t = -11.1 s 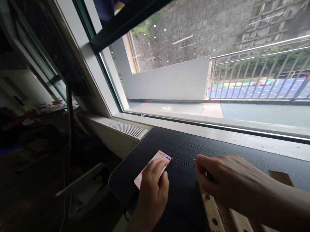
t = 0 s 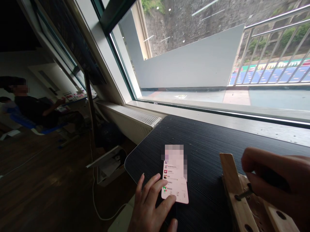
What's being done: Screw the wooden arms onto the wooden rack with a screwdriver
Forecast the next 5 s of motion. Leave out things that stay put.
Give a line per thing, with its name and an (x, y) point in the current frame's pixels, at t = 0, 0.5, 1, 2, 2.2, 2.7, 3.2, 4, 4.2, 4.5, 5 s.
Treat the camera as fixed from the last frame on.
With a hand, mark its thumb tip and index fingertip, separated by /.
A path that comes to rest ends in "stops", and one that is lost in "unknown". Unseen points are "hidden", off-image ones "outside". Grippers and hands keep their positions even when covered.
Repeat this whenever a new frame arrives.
smartphone: (175, 174) (175, 174) (167, 162) (163, 161) stops
wooden rack with hook arms: (269, 216) (269, 216) (269, 216) (269, 216) outside outside outside outside outside outside outside
black-handled screwdriver: hidden hidden (262, 183) (262, 182) (251, 183) (256, 180) (253, 176) (250, 182) (253, 178) (249, 181) (247, 176)
left hand: (169, 213)/(174, 200) (184, 196)/(169, 165) (163, 178)/(163, 149) (219, 200)/(224, 181) (243, 201)/(250, 199) (242, 200)/(248, 201) (240, 201)/(247, 204) (236, 201)/(237, 194) (238, 202)/(240, 195) (238, 201)/(240, 199) (232, 203)/(228, 183)

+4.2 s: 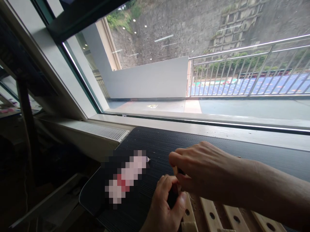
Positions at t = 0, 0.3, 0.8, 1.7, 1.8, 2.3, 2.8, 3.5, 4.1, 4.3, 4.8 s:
wooden rack with hook arms: (222, 213) (222, 212) (221, 211) (222, 213) (222, 213) (235, 214) (249, 216) (219, 211) (211, 195) (214, 196) (216, 198)
black-handled screwdriver: (181, 172) (181, 174) (178, 171) (177, 168) (176, 169) (191, 164) (200, 156) (216, 144) (255, 128) (254, 148) (243, 161)
left hand: (182, 194)/(183, 187) (182, 193)/(183, 190) (180, 196)/(177, 180) (182, 196)/(180, 181) (180, 194)/(176, 178) (190, 196)/(191, 187) (186, 187)/(177, 170) (200, 158)/(200, 145) (194, 158)/(200, 154) (189, 146)/(192, 143) unknown
right hand: (182, 172)/(182, 174) (180, 171)/(182, 172) (180, 175)/(185, 177) (176, 171)/(182, 171) (174, 172)/(181, 172) (188, 163)/(193, 164) (198, 158)/(199, 155) (210, 146)/(213, 148) (235, 131)/(236, 138) (240, 146)/(234, 148) (235, 164)/(229, 166)

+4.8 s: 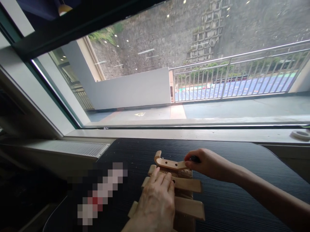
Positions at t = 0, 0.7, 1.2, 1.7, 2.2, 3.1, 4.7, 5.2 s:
wooden rack with hook arms: (171, 194) (175, 197) (171, 195) (177, 201) (171, 198) (171, 197) (172, 196) (174, 150)
black-handled screwdriver: (194, 159) (201, 133) (182, 149) (168, 154) (164, 151) (168, 150) (200, 157) (192, 153)
right hand: (187, 163)/(186, 165) (190, 137)/(189, 141) (176, 147)/(179, 151) (163, 155)/(169, 157) (159, 153)/(162, 152) (163, 151)/(168, 151) (202, 146)/(202, 157) (198, 148)/(194, 151)

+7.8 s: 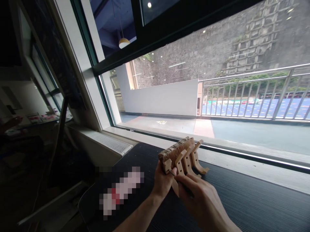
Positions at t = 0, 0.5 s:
wooden rack with hook arms: (181, 161) (188, 166)
black-handled screwdriver: (182, 183) (191, 188)
left hand: (176, 166)/(171, 159) (184, 178)/(180, 163)
right hand: (181, 182)/(175, 181) (201, 197)/(187, 187)

